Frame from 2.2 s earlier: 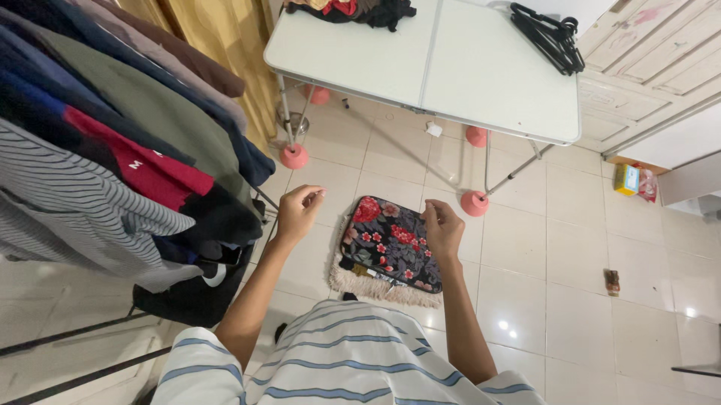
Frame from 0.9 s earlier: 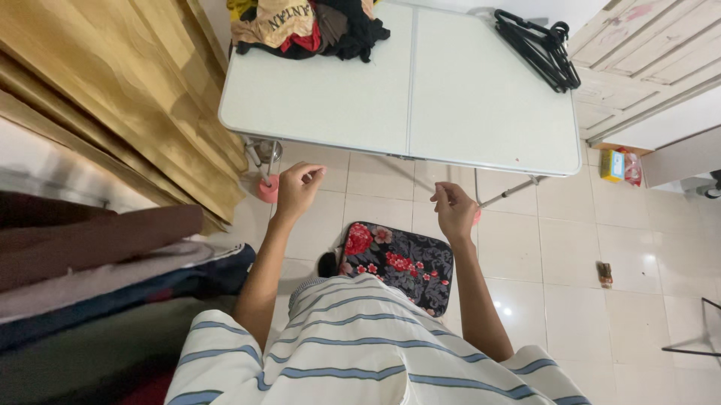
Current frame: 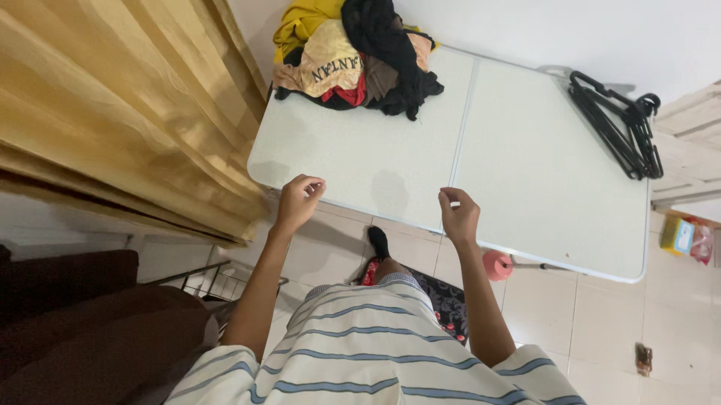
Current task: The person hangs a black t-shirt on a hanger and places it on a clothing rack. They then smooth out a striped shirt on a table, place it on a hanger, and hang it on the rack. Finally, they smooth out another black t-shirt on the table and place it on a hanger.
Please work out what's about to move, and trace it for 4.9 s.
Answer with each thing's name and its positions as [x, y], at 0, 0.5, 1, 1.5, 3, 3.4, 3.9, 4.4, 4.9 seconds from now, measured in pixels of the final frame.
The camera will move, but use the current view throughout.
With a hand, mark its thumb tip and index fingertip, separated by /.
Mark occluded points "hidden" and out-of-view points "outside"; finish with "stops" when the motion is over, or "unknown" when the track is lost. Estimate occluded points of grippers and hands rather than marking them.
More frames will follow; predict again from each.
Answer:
black t-shirt with green print: [380, 36] [380, 36] [373, 39] [365, 35] [366, 62] [386, 77] [420, 125] [434, 117] [481, 127]
left hand: [323, 186]/[324, 182] [346, 120]/[341, 114] [372, 92]/[369, 73] [367, 87]/[357, 56] [383, 76]/[374, 73] [371, 97]/[354, 93] [372, 121]/[375, 108] [366, 76]/[365, 69] [408, 83]/[395, 73]
right hand: [443, 195]/[444, 191] [432, 104]/[434, 98] [402, 74]/[407, 54] [384, 80]/[381, 76] [387, 110]/[387, 101] [437, 89]/[423, 86] [468, 122]/[466, 103] [502, 122]/[505, 118] [597, 121]/[599, 115]

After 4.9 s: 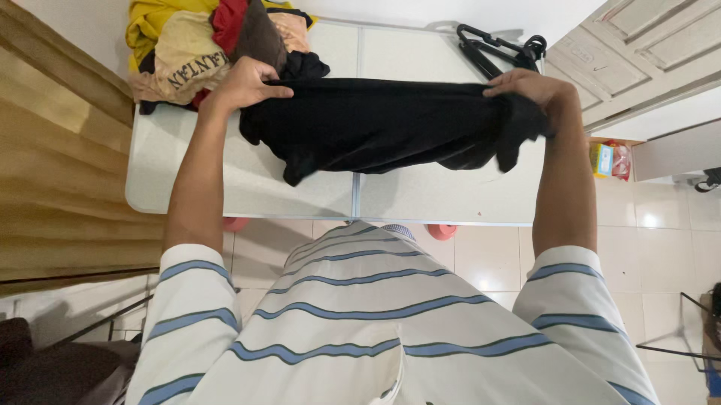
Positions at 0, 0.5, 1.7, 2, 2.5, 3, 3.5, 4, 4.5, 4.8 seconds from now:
black t-shirt with green print: [383, 121] [368, 103] [358, 134] [360, 151] [365, 113] [378, 60] [377, 105] [395, 138] [394, 147] [393, 144]
left hand: [290, 95]/[275, 86] [253, 45]/[253, 33] [268, 68]/[259, 76] [289, 153]/[281, 129] [286, 73]/[277, 64] [305, 74]/[301, 67] [334, 129]/[326, 116] [322, 165]/[326, 146] [316, 182]/[311, 172] [309, 155]/[305, 151]
right hand: [488, 95]/[491, 86] [504, 63]/[494, 49] [484, 87]/[483, 86] [437, 165]/[440, 137] [464, 52]/[465, 46] [473, 60]/[473, 43] [382, 162]/[387, 143] [416, 183]/[430, 171] [411, 204]/[420, 186] [429, 177]/[435, 172]

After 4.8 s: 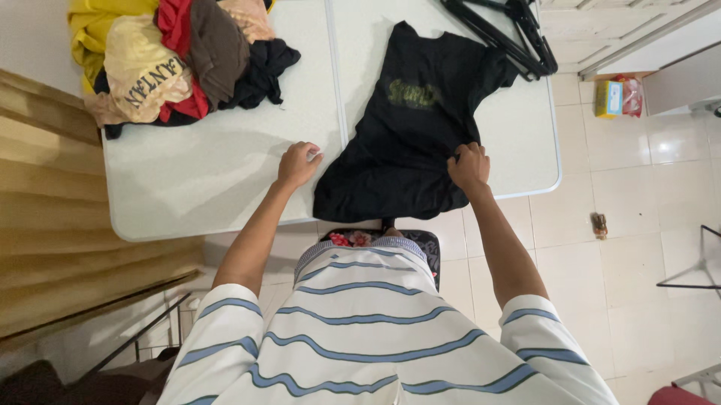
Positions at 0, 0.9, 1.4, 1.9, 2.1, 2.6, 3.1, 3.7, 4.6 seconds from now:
black t-shirt with green print: [408, 129] [407, 139] [398, 135] [389, 126] [384, 127] [372, 104] [374, 97] [380, 106] [387, 118]
left hand: [322, 156]/[317, 152] [401, 79]/[399, 76] [373, 60]/[359, 58] [305, 53]/[293, 33] [341, 96]/[329, 73] [315, 68]/[291, 32] [318, 109]/[303, 92] [324, 158]/[314, 156] [309, 198]/[299, 199]
right hand: [452, 160]/[457, 153] [417, 79]/[418, 62] [414, 98]/[426, 64] [421, 99]/[427, 70] [418, 110]/[425, 85] [398, 74]/[405, 45] [421, 116]/[425, 101] [443, 165]/[451, 163] [483, 168]/[483, 161]

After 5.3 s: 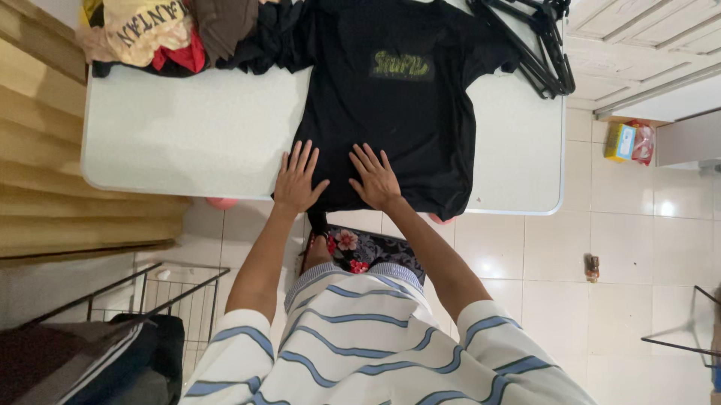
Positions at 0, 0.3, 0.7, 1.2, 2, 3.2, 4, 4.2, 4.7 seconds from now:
black t-shirt with green print: [392, 104] [390, 97] [389, 87] [382, 88] [378, 84] [372, 81] [376, 83] [378, 86] [382, 71]
left hand: [329, 182]/[316, 148] [326, 180]/[312, 143] [330, 149]/[315, 128] [329, 134]/[329, 104] [293, 31]/[291, 13] [327, 78]/[326, 45] [328, 54]/[316, 32] [350, 23]/outside [365, 9]/outside
right hand: [351, 180]/[355, 152] [414, 174]/[429, 146] [428, 151]/[441, 132] [386, 125]/[390, 99] [382, 80]/[392, 54] [334, 91]/[342, 67] [406, 82]/[411, 70] [417, 40]/[425, 18] [411, 16]/outside

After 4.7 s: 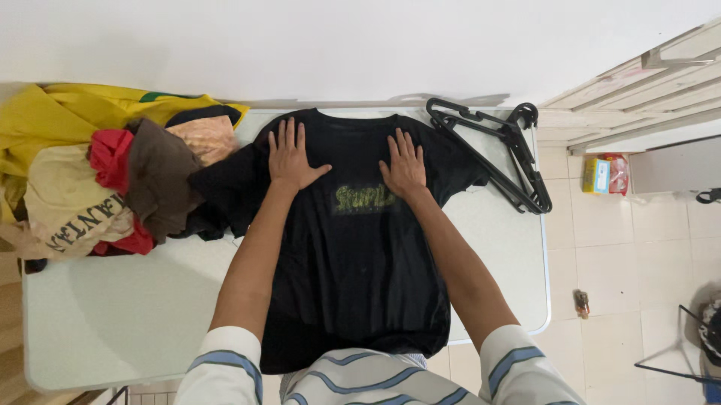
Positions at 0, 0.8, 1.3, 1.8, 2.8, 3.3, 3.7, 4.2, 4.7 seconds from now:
black t-shirt with green print: [357, 225] [361, 232] [353, 233] [353, 237] [357, 249] [368, 270] [361, 275] [366, 283] [364, 282]
left hand: [329, 165]/[299, 121] [329, 176]/[314, 144] [323, 229]/[315, 197] [313, 226]/[302, 195] [368, 300]/[364, 273] [316, 346]/[303, 318] [318, 348]/[308, 324] [347, 369]/[338, 341] [331, 364]/[320, 338]
right hand: [380, 162]/[391, 135] [411, 206]/[418, 175] [356, 230]/[355, 199] [335, 247]/[345, 215] [374, 316]/[382, 287] [426, 339]/[435, 310] [445, 342]/[458, 327] [448, 347]/[453, 345] [456, 358]/[461, 349]

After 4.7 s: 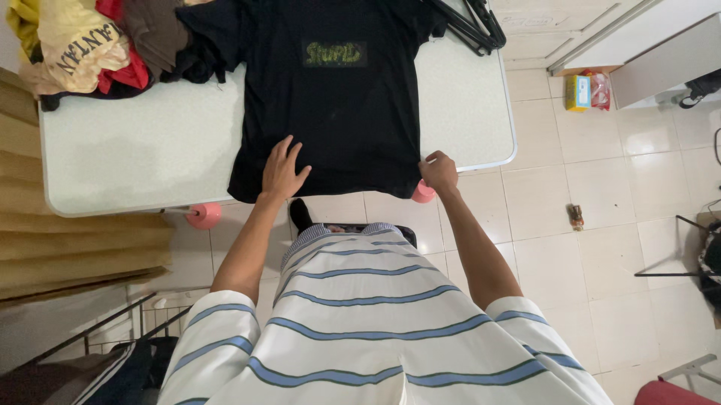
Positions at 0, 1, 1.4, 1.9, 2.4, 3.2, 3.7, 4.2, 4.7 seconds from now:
black t-shirt with green print: [332, 88] [329, 92] [328, 90] [331, 81] [321, 84] [327, 80] [330, 75] stops
left hand: [309, 168]/[298, 143] [283, 136]/[270, 133] [281, 112]/[274, 110] [346, 82]/[341, 79] [404, 63]/[396, 46] [404, 64]/[394, 35] [407, 62]/[402, 39] [387, 47]/[388, 33] [299, 25]/[288, 2]
right hand: [424, 166]/[430, 163] [394, 146]/[395, 140] [400, 130]/[399, 129] [419, 76]/[422, 74] [413, 27]/[413, 39] [434, 29]/[444, 8] [415, 51]/[417, 28] [410, 44]/[413, 23] [379, 28]/outside

